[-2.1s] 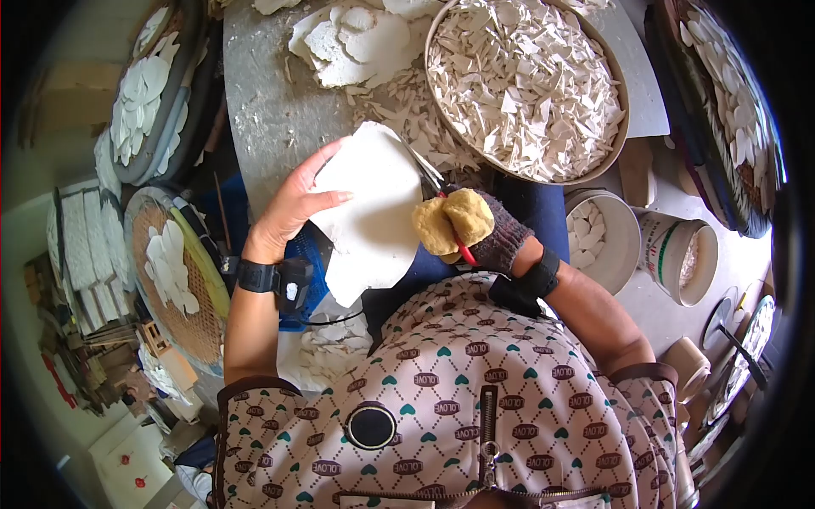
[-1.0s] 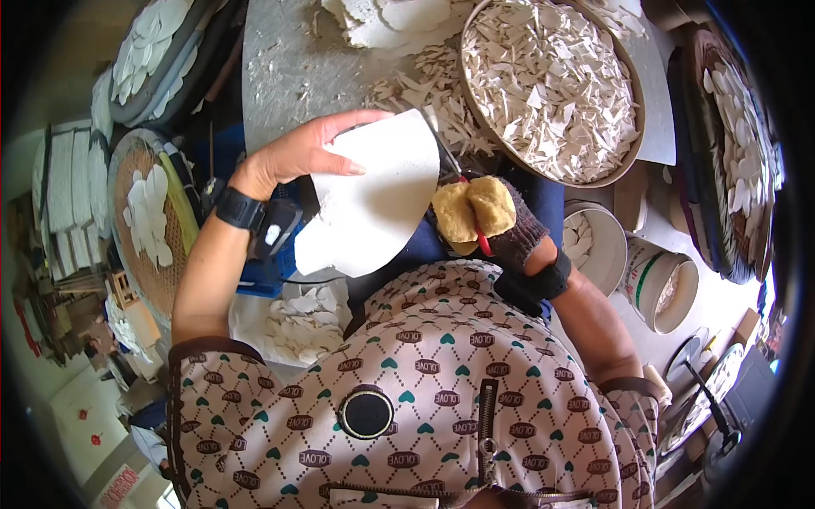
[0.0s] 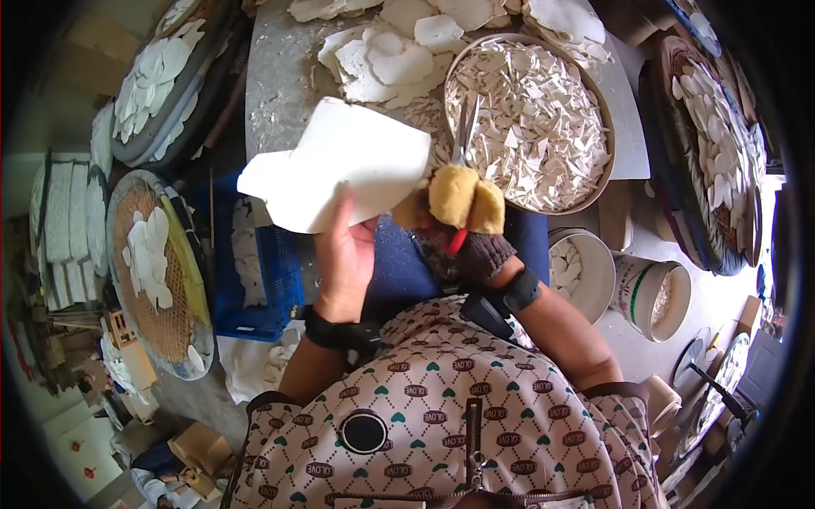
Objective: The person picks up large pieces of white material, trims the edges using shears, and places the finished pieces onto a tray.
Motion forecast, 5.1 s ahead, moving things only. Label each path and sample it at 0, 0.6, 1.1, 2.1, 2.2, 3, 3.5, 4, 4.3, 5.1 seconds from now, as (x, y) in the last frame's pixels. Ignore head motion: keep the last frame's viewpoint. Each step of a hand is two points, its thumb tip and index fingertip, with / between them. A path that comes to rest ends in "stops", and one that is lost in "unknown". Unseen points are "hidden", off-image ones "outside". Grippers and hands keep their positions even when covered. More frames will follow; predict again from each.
shears with padded red handles: (458, 172) (489, 205) (492, 201) (479, 218) (479, 217) (480, 223) (435, 233) (442, 227) (440, 192) (433, 202)
large notched white slice: (341, 165) (399, 122) (423, 134) (389, 157) (384, 155) (291, 129) hidden hidden hidden hidden
small white piece: (388, 42) (388, 42) (388, 42) (388, 42) (388, 42) (388, 42) (388, 42) (360, 63) (356, 122) (393, 149)
left hand: (348, 191)/(347, 172) (397, 150)/(379, 125) (412, 151)/(396, 117) (369, 150)/(373, 145) (365, 149)/(370, 146) (254, 134)/(266, 130) (367, 44)/(364, 38) (367, 66)/(359, 62) (357, 125)/(349, 114) (388, 149)/(383, 132)
right hand: (442, 207)/(427, 196) (474, 234)/(463, 218) (483, 232)/(472, 219) (495, 246)/(474, 227) (498, 243)/(475, 227) (475, 254)/(466, 244) (441, 250)/(427, 245) (445, 253)/(435, 241) (440, 217)/(425, 214) (419, 232)/(415, 224)

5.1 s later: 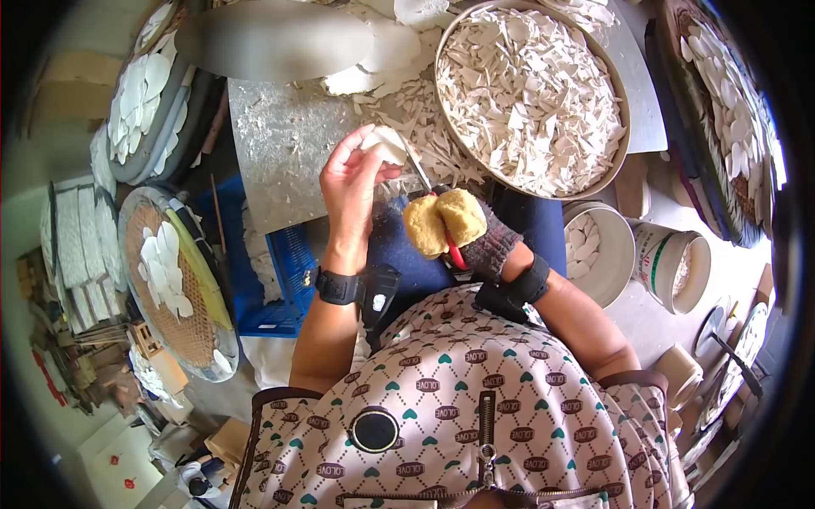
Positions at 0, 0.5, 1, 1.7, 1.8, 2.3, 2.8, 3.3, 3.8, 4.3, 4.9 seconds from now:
shears with padded red handles: (434, 199) (442, 204) (442, 192) (432, 213) (430, 216) (451, 221) (455, 199) (459, 193) (455, 204) (451, 201) (443, 203)
medium oval white slice: (392, 50) (392, 50) (392, 50) (392, 50) (392, 50) (357, 29) (356, 111) (390, 141) (382, 140) (376, 129) (354, 138)
left hand: (378, 147)/(372, 128) (385, 148)/(378, 131) (389, 145)/(385, 130) (234, 177)/(217, 160) (285, 113)/(275, 94) (364, 46)/(351, 38) (353, 125)/(346, 109) (390, 152)/(357, 123) (392, 147)/(361, 114) (373, 144)/(371, 117) (355, 145)/(366, 142)
right hand: (422, 234)/(418, 223) (433, 231)/(425, 227) (430, 236)/(427, 222) (438, 239)/(421, 233) (442, 249)/(423, 228) (459, 240)/(444, 234) (458, 220)/(442, 218) (448, 230)/(437, 218) (447, 233)/(437, 232) (449, 242)/(440, 227) (460, 220)/(439, 217)

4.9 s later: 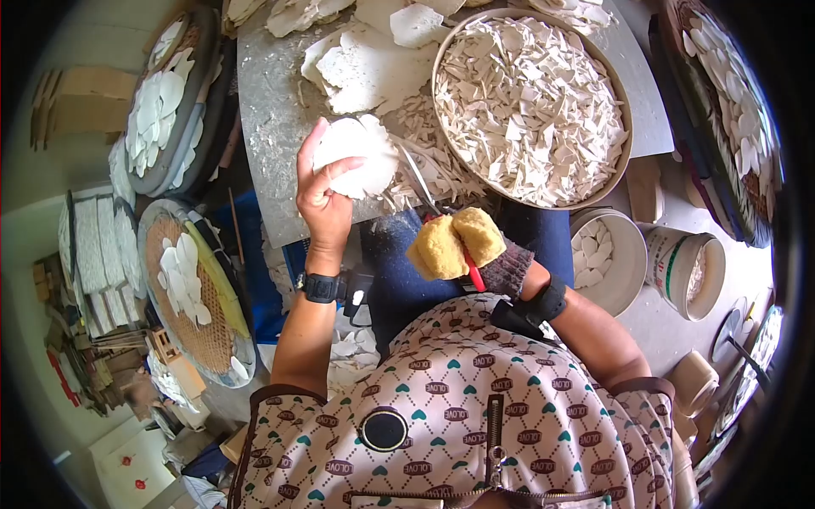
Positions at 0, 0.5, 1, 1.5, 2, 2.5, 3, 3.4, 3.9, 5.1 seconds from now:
shears with padded red handles: (441, 218) (441, 222) (457, 207) (461, 206) (453, 211) (450, 212) (452, 206) (453, 209) (453, 207) (460, 204)
medium oval white slice: (355, 157) (372, 164) (365, 152) (403, 173) (387, 167) (386, 170) (399, 176) (387, 166) (403, 171) (421, 177)
left hand: (354, 165)/(363, 161) (371, 173)/(383, 174) (367, 174)/(366, 155) (396, 194)/(384, 168) (377, 179)/(362, 156) (378, 174)/(367, 152) (388, 179)/(378, 147) (380, 170)/(354, 145) (389, 170)/(380, 141) (416, 187)/(416, 159)
right hand: (457, 234)/(437, 231) (456, 241)/(431, 231) (446, 239)/(436, 228) (447, 246)/(439, 227) (444, 247)/(437, 234) (441, 241)/(434, 235) (444, 244)/(437, 232) (445, 238)/(435, 237) (447, 235)/(436, 237) (460, 221)/(457, 223)

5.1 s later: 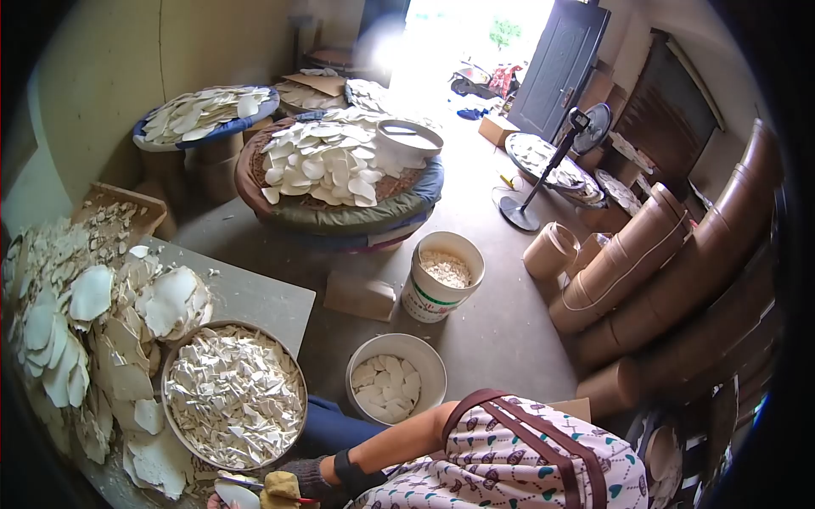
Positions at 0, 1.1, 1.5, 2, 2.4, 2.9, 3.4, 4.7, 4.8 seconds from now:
shears with padded red handles: (265, 487) (278, 501) (288, 492) (293, 490) (296, 503) (297, 499) (297, 503) (302, 500) (300, 497)
medium oval white slice: (237, 495) outside outside hidden hidden hidden hidden hidden hidden
large rough-edged white slice: (159, 461) (159, 461) (159, 461) (159, 461) (159, 461) (159, 461) (159, 461) (175, 483) (176, 487)
left hand: (231, 506)/(219, 493) outside outside/(229, 482) (251, 396)/(249, 371) outside/(178, 503) (173, 501)/(174, 497) (166, 486)/(155, 474) outside outside
right hand: (274, 494)/(279, 494) (278, 505)/(282, 500) (295, 495)/(300, 494) (298, 492)/(304, 494) outside/(302, 504) outside/(307, 506) (305, 507)/(302, 503) outside/(304, 502) (315, 507)/(305, 503)

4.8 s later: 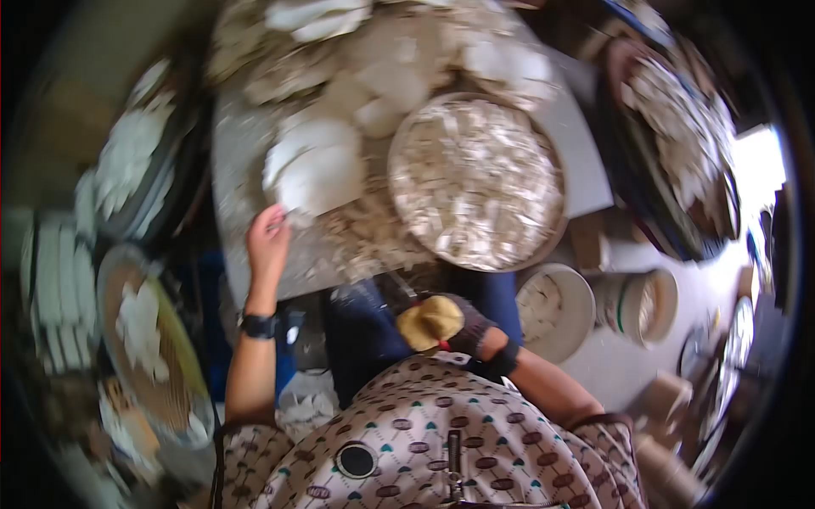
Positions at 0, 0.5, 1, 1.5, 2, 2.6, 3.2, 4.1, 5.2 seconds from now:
shears with padded red handles: (422, 309) (419, 302) (419, 301) (403, 292) (408, 289) (408, 292) (407, 288) (392, 286) (410, 269)
large rough-edged white slice: (318, 179) (321, 180) (301, 181) (329, 204) (335, 211) (355, 214) (368, 219) (331, 231) (310, 199)
left hand: (287, 222)/(281, 205) (299, 194)/(277, 170) (279, 203)/(275, 193) (331, 244)/(313, 228) (326, 234)/(315, 211) (341, 232)/(331, 208) (351, 236)/(343, 211) (309, 225)/(311, 226) (306, 233)/(305, 213)
right hand: (421, 330)/(415, 316) (420, 335)/(417, 318) (422, 323)/(413, 315) (411, 312)/(395, 298) (413, 320)/(401, 307) (420, 315)/(403, 305) (412, 307)/(396, 307) (413, 286)/(388, 288) (404, 294)/(394, 291)

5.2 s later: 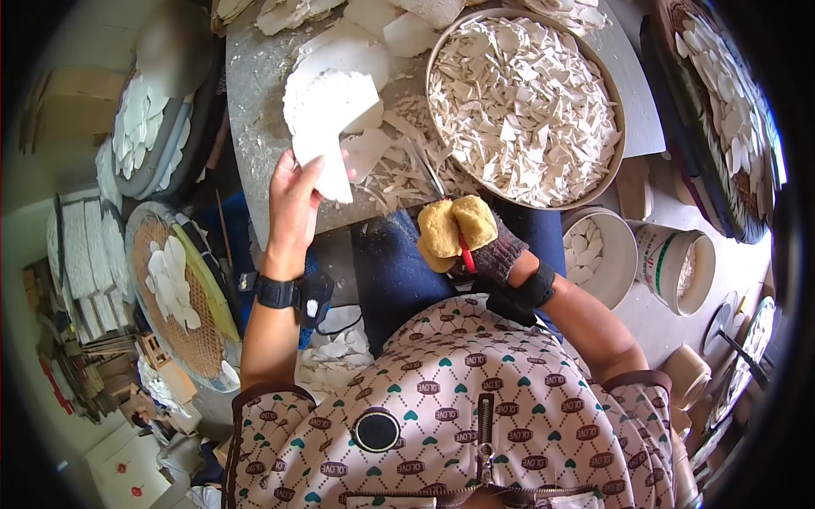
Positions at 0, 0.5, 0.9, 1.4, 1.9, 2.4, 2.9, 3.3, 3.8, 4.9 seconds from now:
shears with padded red handles: (448, 201) (456, 213) (451, 214) (453, 210) (442, 208) (441, 213) (441, 207) (439, 208) (434, 202) (421, 195)
large rough-edged white slice: (327, 121) (374, 177) (365, 166) (369, 166) (361, 163) (365, 157) (380, 164) (376, 160) (381, 165) (366, 184)
left hand: (325, 162)/(324, 139) (357, 220)/(339, 184) (344, 200)/(332, 170) (342, 194)/(335, 168) (351, 181)/(339, 163) (382, 168)/(377, 146) (396, 179)/(393, 155) (380, 174)/(333, 148) (380, 182)/(341, 143) (360, 196)/(348, 150)
right hand: (441, 230)/(430, 225) (450, 244)/(437, 237) (446, 246)/(433, 243) (445, 245)/(434, 233) (434, 254)/(426, 235) (434, 255)/(426, 236) (433, 254)/(425, 236) (430, 256)/(422, 236) (427, 246)/(418, 227) (411, 232)/(407, 220)

